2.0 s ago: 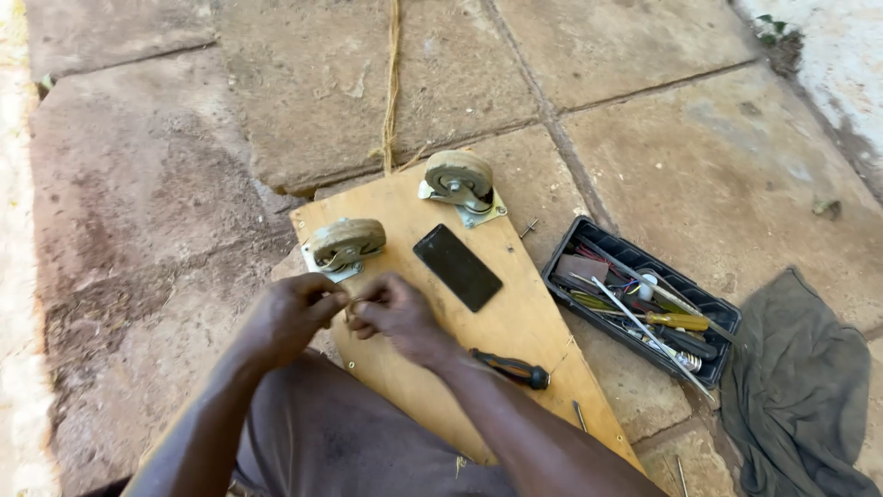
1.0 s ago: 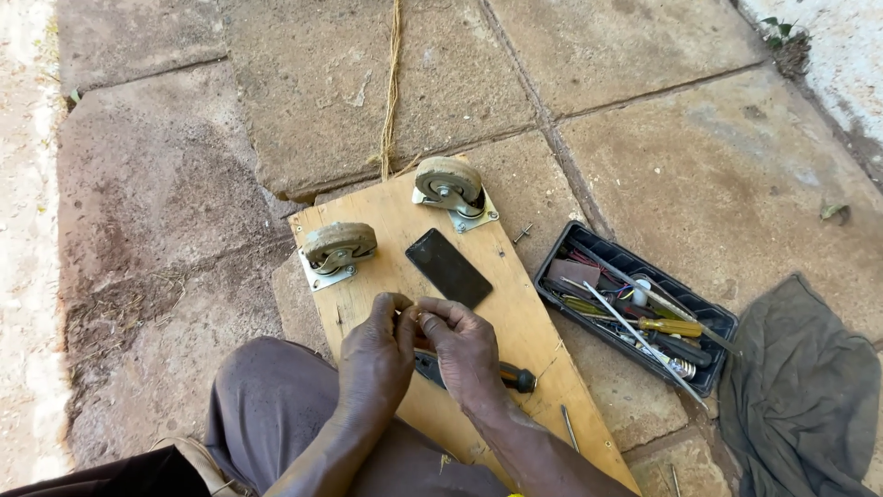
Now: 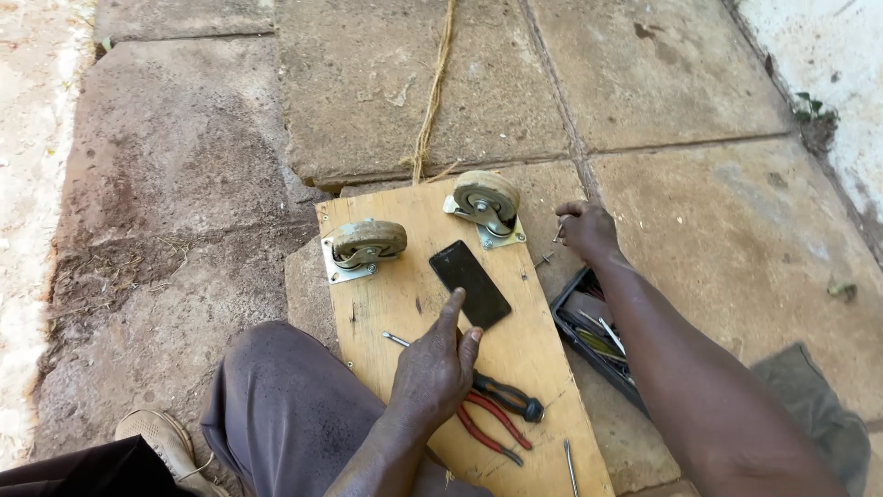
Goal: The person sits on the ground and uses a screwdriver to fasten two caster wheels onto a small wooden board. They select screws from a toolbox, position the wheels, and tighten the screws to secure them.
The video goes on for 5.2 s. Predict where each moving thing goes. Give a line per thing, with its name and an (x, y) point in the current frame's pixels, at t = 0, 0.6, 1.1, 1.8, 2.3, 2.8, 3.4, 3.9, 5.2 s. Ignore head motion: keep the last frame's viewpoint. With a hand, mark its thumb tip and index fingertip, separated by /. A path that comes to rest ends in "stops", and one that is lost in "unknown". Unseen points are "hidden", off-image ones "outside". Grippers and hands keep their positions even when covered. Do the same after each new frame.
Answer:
small brass screw: (477, 327) (479, 334) (479, 340) (477, 337) (478, 343) (476, 343) (461, 330) (417, 307) (425, 312)
silver screw with washer: (559, 232) (555, 238) (565, 232) (569, 241) (573, 248) (567, 258) (571, 251) hidden hidden
left hand: (479, 331)/(461, 288) (487, 336)/(481, 322) (484, 336)/(486, 329) (482, 337)/(485, 329) (486, 344)/(484, 332) (484, 345)/(485, 336) (463, 332)/(467, 322) (420, 310)/(423, 295) (428, 312)/(433, 304)
right hand: (567, 217)/(556, 214) (559, 225)/(550, 222) (566, 228)/(559, 217) (557, 264)/(554, 252) (567, 259)/(571, 246) (564, 263)/(571, 253) (572, 237)/(580, 226) (466, 331)/(505, 286) (545, 271)/(556, 266)

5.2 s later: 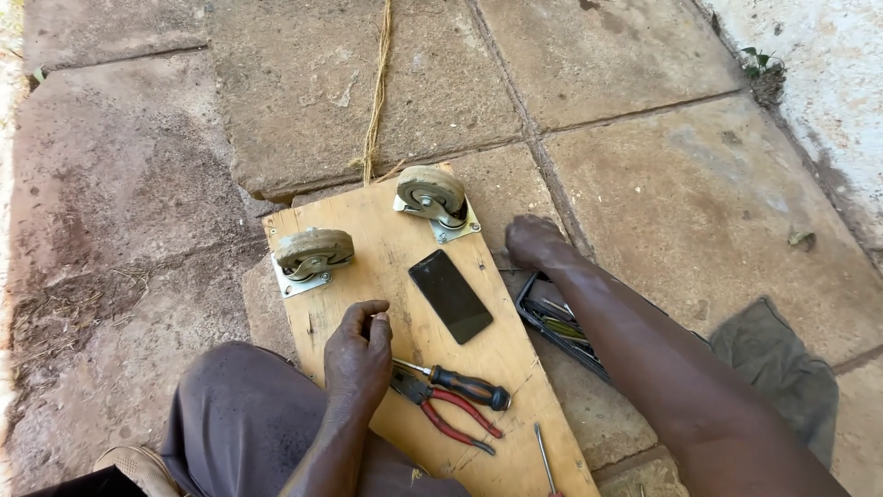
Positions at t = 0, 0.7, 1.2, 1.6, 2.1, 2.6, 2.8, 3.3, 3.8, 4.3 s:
silver screw: hidden hidden hidden hidden (548, 223) (623, 267) (648, 262) stops
silver screw with washer: hidden hidden hidden hidden (551, 222) (628, 269) stops
right hand: (507, 259)/(518, 252) (520, 271)/(517, 266) (513, 268)/(518, 267) (517, 271)/(523, 268) (558, 227)/(554, 222) (640, 275)/(635, 277) (656, 262)/(654, 261) (513, 222)/(524, 190) (445, 324)/(473, 295) (462, 416)/(478, 392)

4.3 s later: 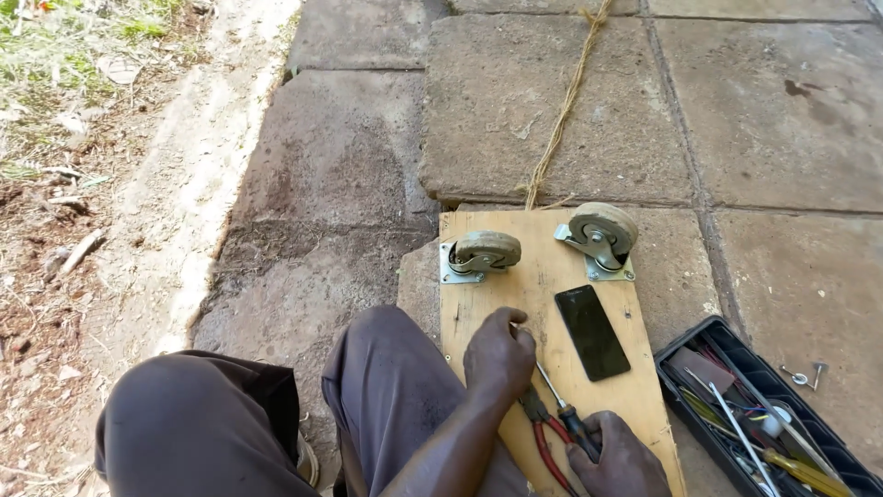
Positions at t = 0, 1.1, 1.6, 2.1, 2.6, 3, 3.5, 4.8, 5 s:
black and orange screwdriver: (568, 414) (691, 359) (725, 291) (712, 280) (704, 245) (689, 249) (685, 251) (678, 241) (665, 232)
left hand: (522, 334)/(524, 318) (514, 269)/(515, 237) (725, 316)/(721, 296) (719, 293)/(715, 294) (709, 257)/(711, 257) (706, 261)/(701, 257) (707, 261)/(702, 257) (704, 253)/(698, 256) (694, 255)/(693, 253)
right hand: (568, 448)/(587, 433) (700, 397)/(704, 382) (731, 301)/(726, 291) (729, 283)/(732, 280) (730, 231)/(751, 268) (721, 240)/(758, 270) (714, 246)/(754, 270) (678, 220)/(708, 246) (726, 167)/(705, 192)

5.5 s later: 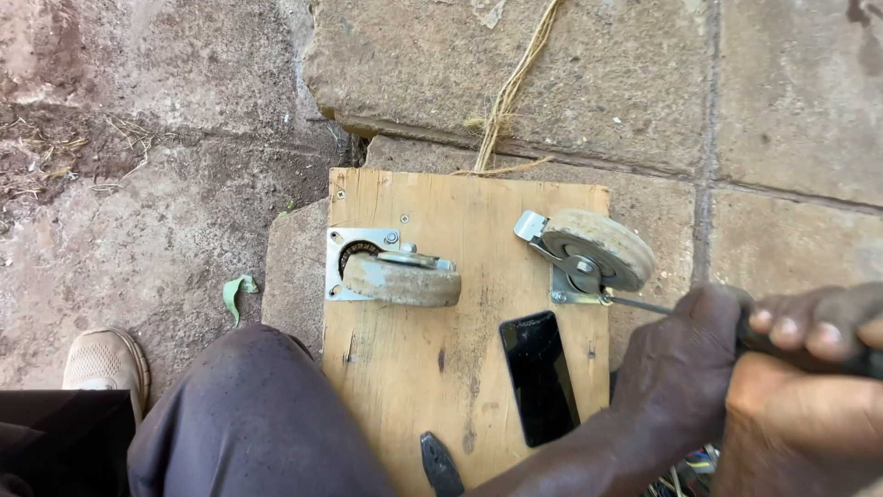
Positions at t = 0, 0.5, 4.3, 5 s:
black and orange screwdriver: (738, 329) (732, 329) (773, 310) (767, 303)
left hand: (770, 354)/(743, 320) (770, 345)/(740, 318) (787, 349)/(763, 276) (775, 318)/(735, 301)
right hand: outside/(869, 345) (804, 397)/(834, 399) outside outside

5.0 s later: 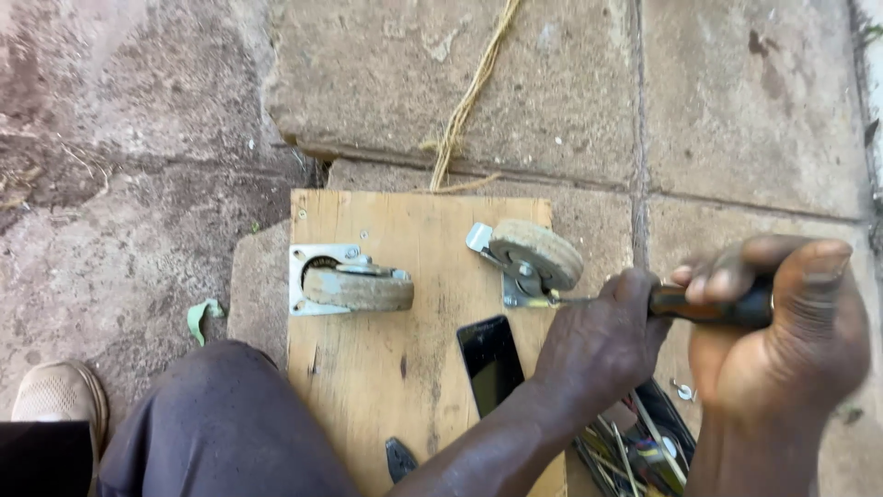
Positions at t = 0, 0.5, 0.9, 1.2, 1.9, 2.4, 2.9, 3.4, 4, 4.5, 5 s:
black and orange screwdriver: (660, 300) (650, 304) (653, 321) (674, 310) (686, 310) (675, 296) (664, 311) (660, 284) (651, 308) (668, 328) (649, 330)
left hand: (676, 312)/(647, 300) (671, 321)/(643, 301) (673, 336)/(656, 295) (683, 321)/(671, 300) (693, 329)/(663, 310) (679, 331)/(674, 287) (676, 354)/(665, 309) (673, 331)/(664, 277) (688, 345)/(636, 301) (693, 355)/(626, 317) (682, 340)/(609, 306)
right hand: (840, 270)/(780, 283) (829, 318)/(769, 326) (851, 342)/(777, 359) (833, 272)/(794, 261) outside/(807, 293) (674, 275)/(720, 276) (703, 353)/(715, 340) (739, 246)/(734, 241) (755, 290)/(736, 324) (838, 351)/(804, 385) (831, 345)/(759, 363)

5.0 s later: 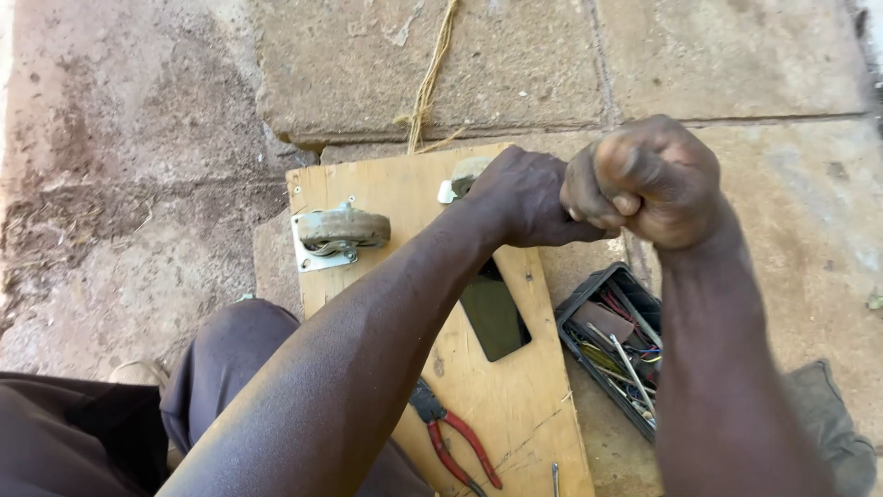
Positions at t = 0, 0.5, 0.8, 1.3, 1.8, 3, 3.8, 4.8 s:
black and orange screwdriver: (574, 207) (584, 200) (593, 183) (593, 180) (607, 181) (597, 184) (592, 208) (591, 205)
left hand: (621, 222)/(565, 214) (619, 221)/(565, 211) (616, 202)/(569, 207) (611, 207)/(555, 201) (610, 209)/(553, 214) (593, 204)/(556, 202) (599, 222)/(572, 205) (605, 214)/(569, 208)
right hand: (640, 141)/(635, 193) (684, 86)/(636, 170) (651, 75)/(614, 122) (633, 82)/(614, 138) (667, 92)/(637, 134) (664, 85)/(606, 114) (673, 109)/(591, 202) (686, 97)/(631, 168)

